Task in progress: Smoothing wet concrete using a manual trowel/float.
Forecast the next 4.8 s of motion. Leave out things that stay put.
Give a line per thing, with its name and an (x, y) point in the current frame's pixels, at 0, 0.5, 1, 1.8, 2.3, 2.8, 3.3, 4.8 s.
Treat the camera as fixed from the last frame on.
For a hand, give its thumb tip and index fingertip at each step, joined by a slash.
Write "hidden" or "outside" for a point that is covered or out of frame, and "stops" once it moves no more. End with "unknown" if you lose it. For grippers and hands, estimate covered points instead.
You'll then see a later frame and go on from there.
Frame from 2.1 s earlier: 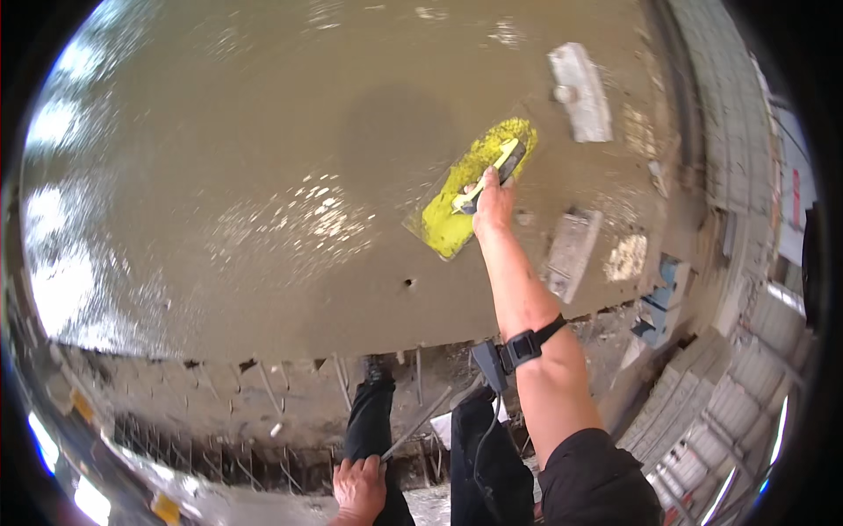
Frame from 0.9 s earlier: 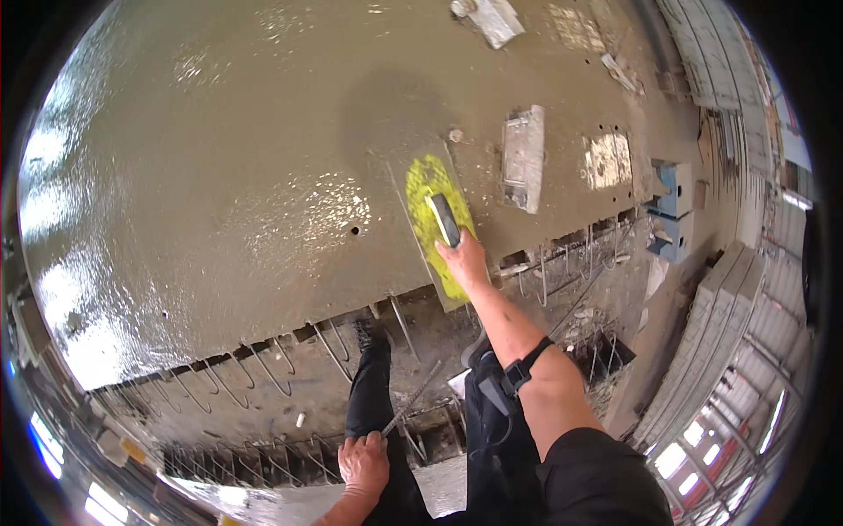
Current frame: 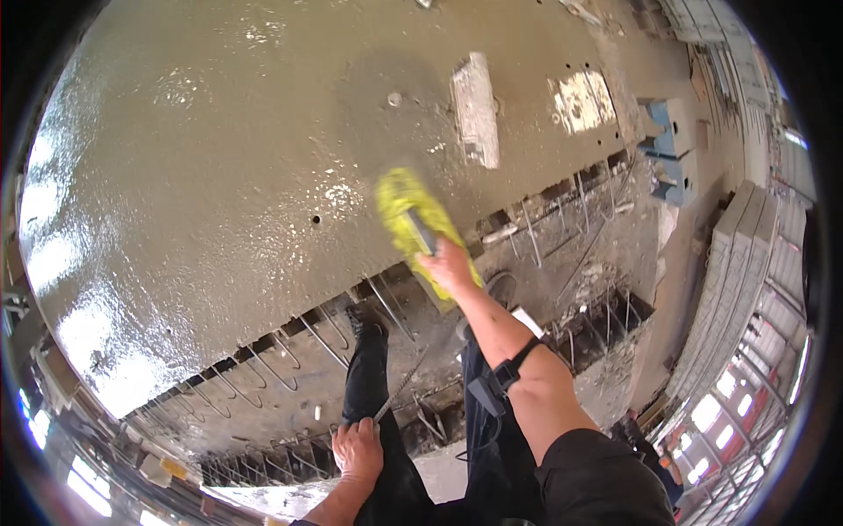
yellow hand float (trowel): (424, 237) (541, 262) (625, 388) (503, 514) (471, 509) (480, 505) (596, 444) (629, 409)
thin metal rod: (400, 385) (395, 377) (476, 337) (373, 244) (711, 262) (689, 245) hidden (668, 382)
left hand: (377, 429)/(370, 428) (375, 420)/(368, 421) (445, 403)/(425, 385) (316, 297)/(299, 321) (709, 284)/(698, 266) (690, 243)/(685, 237) (731, 201)/(723, 192) (674, 383)/(672, 377)
right hand: (418, 254)/(432, 241) (535, 274)/(550, 269) (620, 397)/(623, 395) (503, 516)/(500, 516) (478, 508)/(468, 509) (488, 503)/(476, 507) (601, 446)/(587, 454) (635, 409)/(623, 409)

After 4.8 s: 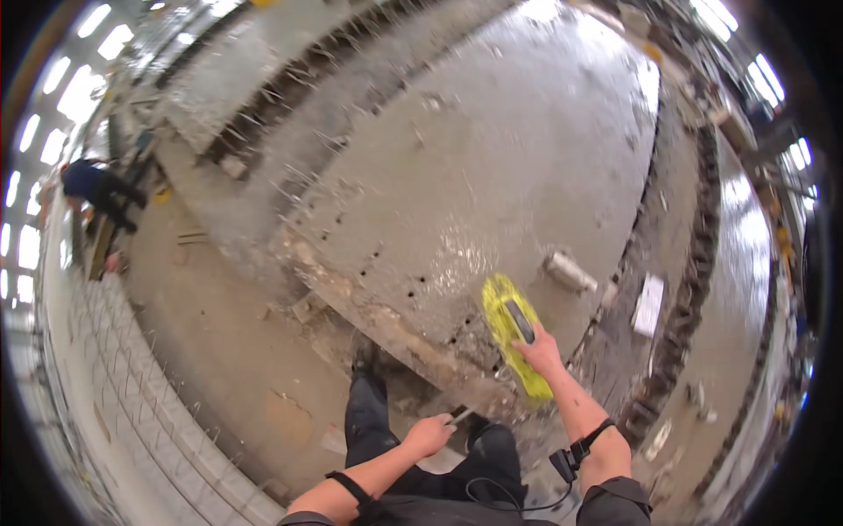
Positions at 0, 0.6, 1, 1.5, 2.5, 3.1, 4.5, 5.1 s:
yellow hand float (trowel): (516, 335) (475, 265) (467, 239) (501, 261) (350, 214) (334, 218) (339, 207) (359, 197)
thin metal rod: (458, 417) (452, 408) (445, 398) (460, 393) hidden hidden hidden hidden
left hand: (450, 427)/(446, 425) (429, 405)/(430, 411) (432, 398)/(431, 404) (440, 389)/(438, 396) (434, 346)/(440, 353) (429, 340)/(435, 337) (421, 353)/(426, 358) (425, 340)/(428, 347)
right hand: (512, 343)/(525, 330) (464, 261)/(471, 257) (473, 237)/(481, 230) (498, 246)/(504, 246) (351, 216)/(354, 205) (330, 226)/(336, 218) (345, 204)/(352, 196) (357, 198)/(363, 191)

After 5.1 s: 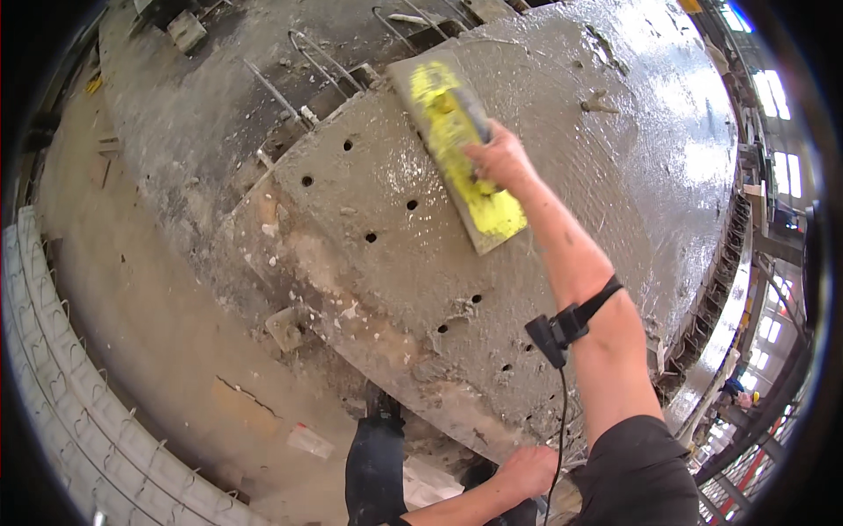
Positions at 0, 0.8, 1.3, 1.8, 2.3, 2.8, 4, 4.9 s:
yellow hand float (trowel): (461, 150) (492, 323) (435, 388) (442, 322) (380, 293) (547, 289) (545, 469) (539, 467)
left hand: (552, 470)/(546, 470) (519, 510)/(515, 509) (516, 509)/(512, 510) (525, 509)/(522, 509) (524, 503)/(527, 500) (506, 506)/(501, 507) (475, 521)/(467, 519) (474, 517)/(466, 514)
right hand: (462, 152)/(469, 138) (499, 336)/(510, 314) (439, 403)/(444, 385) (448, 339)/(460, 322) (387, 298)/(395, 274) (545, 289)/(563, 287) (541, 477)/(543, 475) (535, 479)/(540, 476)

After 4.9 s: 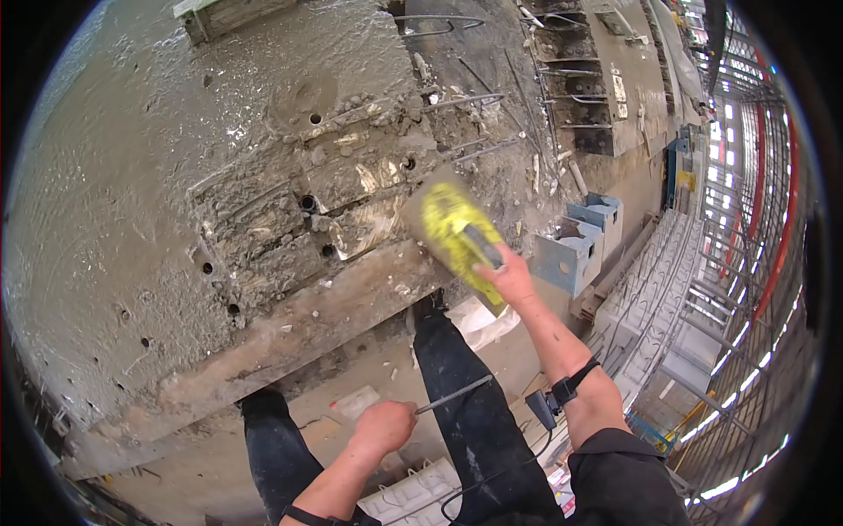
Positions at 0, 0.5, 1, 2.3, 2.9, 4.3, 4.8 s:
yellow hand float (trowel): (464, 242) (462, 180) (468, 236) (508, 166) (502, 182) (502, 198) (357, 251)
thin metal rod: (452, 396) (449, 383) (444, 383) (443, 381) (440, 377) stops
left hand: (412, 419)/(407, 417) (409, 408)/(403, 408) (405, 409)/(400, 407) (404, 409)/(399, 406) stops
right hand: (476, 264)/(489, 245) (466, 184)/(481, 172) (475, 247)/(488, 232) (506, 195)/(510, 183) (462, 216)/(486, 186) (485, 213)/(498, 202) (449, 116)/(449, 103)

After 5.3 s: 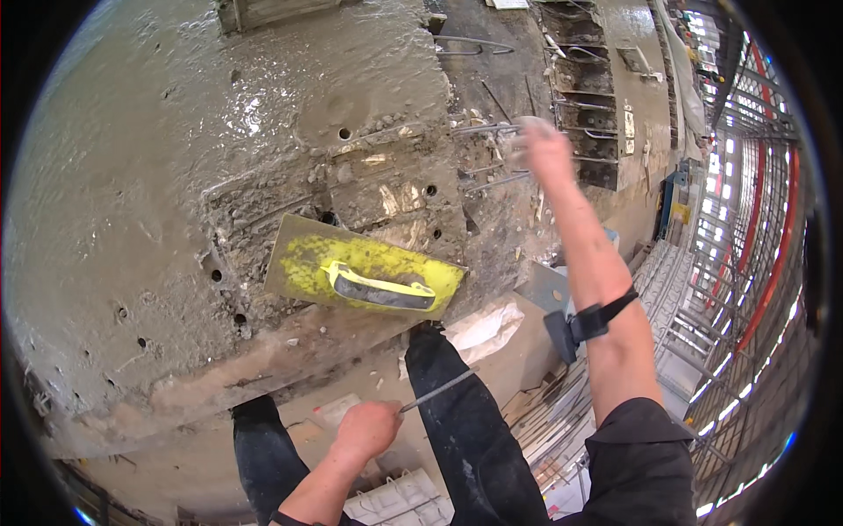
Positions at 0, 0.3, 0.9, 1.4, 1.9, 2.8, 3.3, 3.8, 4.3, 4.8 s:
yellow hand float (trowel): (366, 270) (366, 270) (471, 296) (474, 291) (474, 215) (474, 216) (442, 251) (324, 344) (445, 314) (465, 321)
thin metal rod: (436, 391) (440, 401) (439, 406) (437, 408) (441, 407) (435, 401) (445, 414) (445, 446) stops
left hand: (400, 420)/(395, 416) (401, 426)/(395, 423) (402, 428)/(394, 427) (398, 429)/(392, 427) (404, 432)/(396, 432) (399, 428)/(392, 426) (404, 437)/(397, 435) (412, 457)/(410, 457) stops
right hand: (521, 121)/(519, 124) (371, 307)/(374, 254) (473, 312)/(488, 290) (475, 293)/(490, 274) (471, 211)/(485, 201) (473, 198)/(492, 192) (442, 256)/(457, 237) (322, 368)/(322, 344) (449, 324)/(458, 296) (464, 337)/(471, 314)

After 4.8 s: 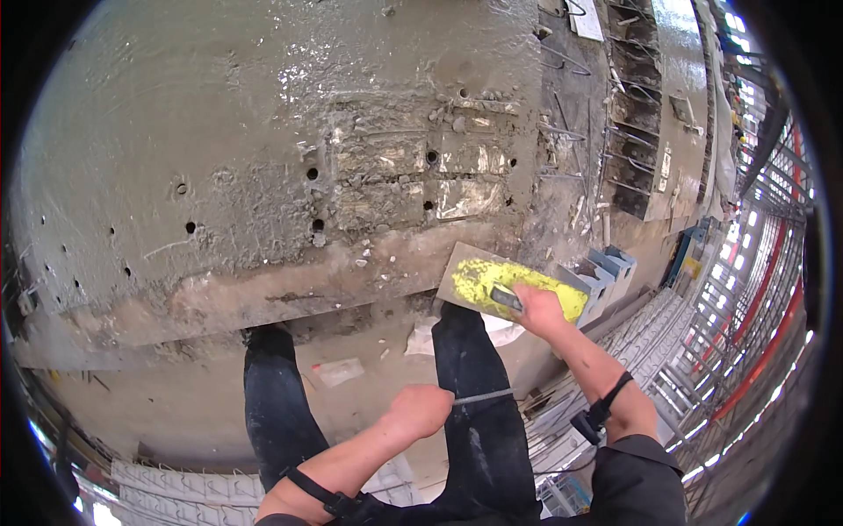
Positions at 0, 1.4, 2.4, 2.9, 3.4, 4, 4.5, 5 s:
yellow hand float (trowel): (512, 289) (471, 142) (435, 305) (466, 295) (486, 238) (481, 206) (391, 175) (382, 95)
thin metal rod: (481, 397) (486, 394) (481, 411) (480, 405) (477, 397) (474, 394) (459, 393) (482, 377)
left hand: (444, 406)/(438, 408) (443, 405)/(440, 407) (439, 420)/(435, 422) (439, 414)/(435, 415) (437, 407)/(431, 410) (443, 404)/(438, 404) (444, 399)/(439, 399) (449, 386)/(440, 385)
right hand: (510, 303)/(520, 283) (465, 155)/(482, 145) (446, 326)/(446, 304) (468, 318)/(472, 303) (490, 256)/(501, 234) (476, 204)/(482, 199) (381, 189)/(403, 176) (369, 75)/(378, 69)

